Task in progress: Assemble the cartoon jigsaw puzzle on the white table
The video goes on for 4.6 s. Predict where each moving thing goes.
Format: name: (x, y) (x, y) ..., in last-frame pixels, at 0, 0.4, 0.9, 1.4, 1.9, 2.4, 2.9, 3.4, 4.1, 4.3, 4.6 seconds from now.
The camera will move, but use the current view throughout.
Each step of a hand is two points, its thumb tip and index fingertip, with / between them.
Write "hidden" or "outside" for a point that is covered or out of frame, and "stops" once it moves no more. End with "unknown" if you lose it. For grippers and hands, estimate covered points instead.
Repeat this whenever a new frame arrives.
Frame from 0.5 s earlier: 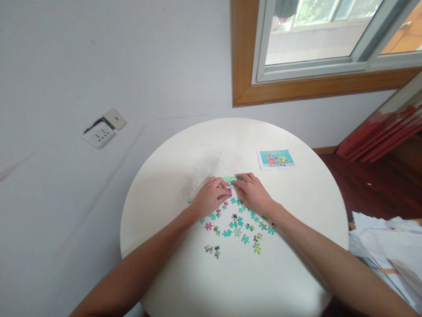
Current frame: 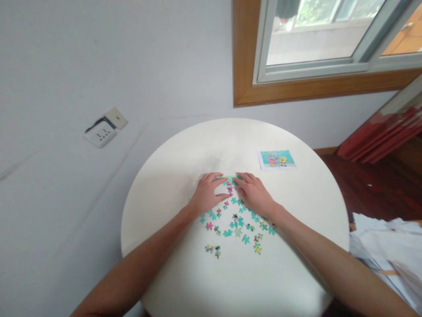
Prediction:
pink and teal puzzle piece: (226, 205) (226, 205) (226, 204) (225, 196) stops
left hand: (228, 195)/(228, 179) (226, 197)/(226, 192) (223, 203)/(227, 205) (226, 198)/(228, 201) (227, 191)/(231, 193) (227, 190)/(231, 193) (224, 194)/(227, 194) (224, 194)/(228, 195) (218, 187)/(221, 188) (222, 192)/(225, 194) (223, 193)/(231, 194)
right hand: (239, 187)/(233, 181) (246, 183)/(236, 178) (244, 184)/(236, 179) (243, 185)/(236, 180) (242, 186)/(235, 181) (241, 186)/(234, 182) (239, 192)/(233, 196) (237, 194)/(230, 198) (254, 175)/(247, 175) (254, 175)/(247, 175) (253, 181)/(246, 182)

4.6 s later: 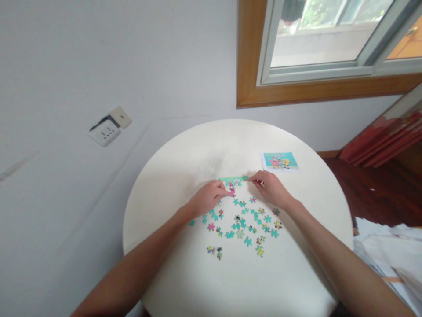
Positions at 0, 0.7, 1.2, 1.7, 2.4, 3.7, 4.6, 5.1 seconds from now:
pink and teal puzzle piece: (226, 194) (226, 194) (226, 194) hidden hidden (228, 203) stops
bright pink puzzle piece: (211, 227) (211, 227) (211, 227) (211, 227) (211, 227) (211, 227) (214, 227) (218, 189)
pink patterned puzzle piece: (253, 200) (253, 199) (249, 194) (241, 198) (240, 199) (245, 192) (245, 188) (246, 188)
left hand: (226, 194)/(234, 195) (221, 182)/(225, 184) (223, 185)/(226, 185) (237, 203)/(239, 196) (237, 203)/(238, 199) (227, 206)/(226, 203) (209, 223)/(210, 226) (223, 195)/(222, 195)
right hand: (256, 183)/(248, 183) (257, 201)/(254, 202) (252, 194)/(252, 196) (239, 199)/(244, 196) (237, 200)/(243, 197) (245, 188)/(245, 190) stops

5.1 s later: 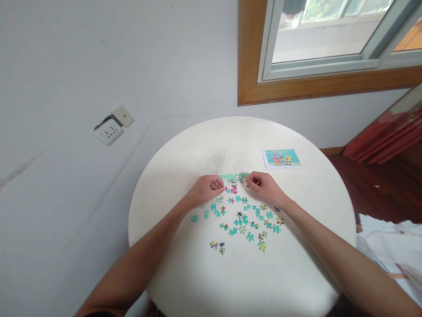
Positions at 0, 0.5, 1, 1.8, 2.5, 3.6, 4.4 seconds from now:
bright pink puzzle piece: (220, 186) (228, 187) (230, 186) (231, 183) stops
left hand: (225, 192)/(224, 191) (227, 185)/(230, 185) (230, 182)/(235, 184) (228, 180)/(231, 181) (231, 185)/(235, 182) stops

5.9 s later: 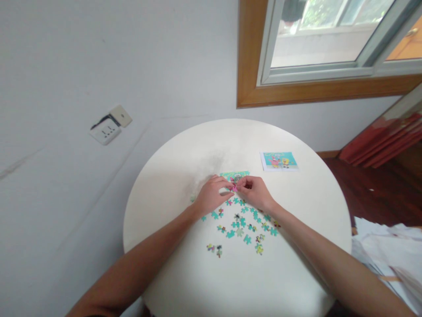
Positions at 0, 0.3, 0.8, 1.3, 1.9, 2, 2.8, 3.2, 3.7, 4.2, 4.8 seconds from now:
pink patterned puzzle piece: (236, 188) (241, 183) (244, 182) (239, 182) stops
left hand: (234, 194)/(235, 190) (227, 189)/(227, 185) (227, 189)/(228, 187) stops
right hand: (237, 188)/(237, 189) (243, 182)/(243, 184) (247, 181)/(245, 182) (244, 181)/(238, 180) (241, 181)/(240, 183) (241, 182)/(240, 184) stops

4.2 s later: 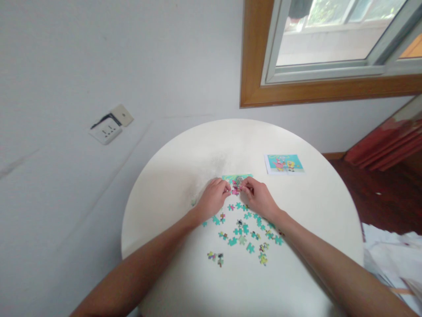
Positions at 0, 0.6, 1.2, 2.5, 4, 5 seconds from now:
left hand: (228, 192)/(229, 192) (230, 193)/(230, 193) (235, 195)/(238, 186) (233, 194)/(235, 192) (233, 195)/(238, 196) (223, 191)/(234, 194)
right hand: (244, 188)/(242, 191) (244, 188)/(242, 191) (241, 191)/(239, 192) (245, 195)/(236, 196) (246, 195)/(235, 195) (248, 197)/(239, 200)

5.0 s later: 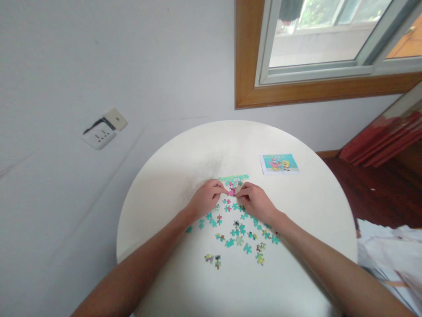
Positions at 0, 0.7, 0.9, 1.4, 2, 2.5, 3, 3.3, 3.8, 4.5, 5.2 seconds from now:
left hand: (220, 192)/(230, 195) (227, 203)/(228, 202) (226, 202)/(226, 202) (225, 196)/(224, 197) (231, 193)/(230, 192) (232, 199)/(234, 194) (232, 198)/(233, 196) (223, 189)/(223, 186) (226, 190)/(227, 186) stops
right hand: (245, 198)/(235, 201) (245, 194)/(235, 195) (245, 194)/(236, 194) (245, 193)/(236, 193) (234, 190)/(234, 196) (235, 192)/(240, 200) (236, 191)/(237, 200) (241, 187)/(235, 180) unknown

